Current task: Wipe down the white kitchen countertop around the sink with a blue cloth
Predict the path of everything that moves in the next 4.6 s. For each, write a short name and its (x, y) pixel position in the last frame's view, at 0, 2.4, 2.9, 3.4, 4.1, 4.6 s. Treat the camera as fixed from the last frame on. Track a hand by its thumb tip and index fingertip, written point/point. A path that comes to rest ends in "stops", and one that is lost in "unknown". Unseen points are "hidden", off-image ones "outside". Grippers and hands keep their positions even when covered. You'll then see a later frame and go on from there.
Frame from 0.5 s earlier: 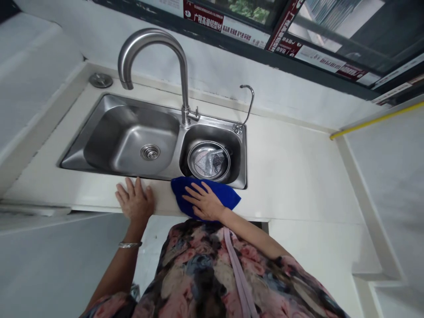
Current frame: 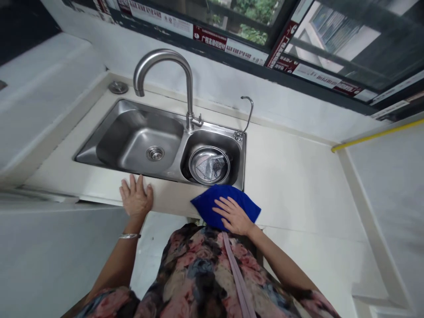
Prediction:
blue cloth: (225, 207) (101, 190) (84, 182) (116, 196) (240, 207) (276, 202)
right hand: (224, 220)/(213, 210) (86, 199)/(73, 196) (60, 192)/(49, 188) (100, 206)/(86, 201) (234, 219)/(225, 210) (271, 199)/(270, 187)

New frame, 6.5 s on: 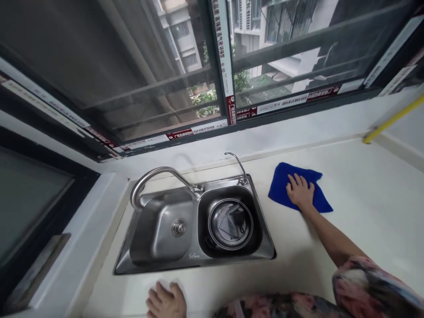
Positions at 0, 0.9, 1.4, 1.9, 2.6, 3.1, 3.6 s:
blue cloth: (297, 187) (298, 204) (281, 172) (247, 171) (232, 172) stops
right hand: (289, 184)/(289, 175) (291, 195)/(290, 189) (277, 166)/(278, 163) (241, 169)/(240, 167) (228, 165)/(227, 167) (245, 195)/(239, 195) (226, 185)/(224, 170)

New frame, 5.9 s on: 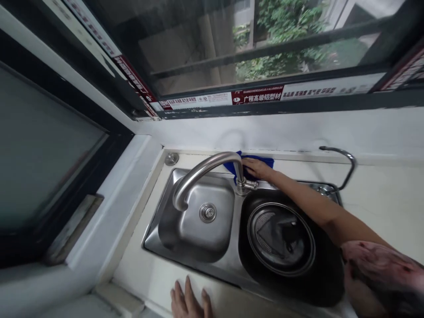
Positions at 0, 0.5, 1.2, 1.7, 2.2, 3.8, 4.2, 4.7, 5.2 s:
blue cloth: (248, 166) (301, 172) (263, 170) (245, 168) (227, 166) (378, 282) (415, 304) (411, 296) outside
right hand: (245, 169)/(236, 164) (300, 175)/(291, 163) (260, 173)/(247, 164) unknown

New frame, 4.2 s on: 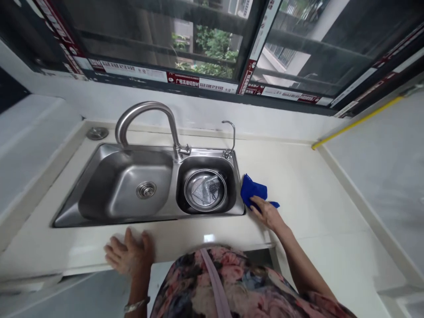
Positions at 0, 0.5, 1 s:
blue cloth: (256, 193) (257, 195) (282, 206)
left hand: (146, 232)/(129, 229) (147, 233)/(131, 230) (134, 231)/(123, 226)
right hand: (253, 206)/(249, 198) (252, 197)/(252, 186) (276, 206)/(282, 197)

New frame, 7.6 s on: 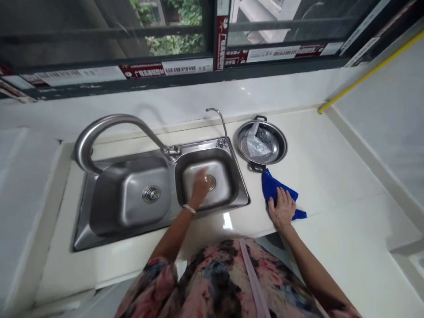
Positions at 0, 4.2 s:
blue cloth: (280, 194) (230, 192)
right hand: (271, 199)/(276, 188) (219, 203)/(220, 201)

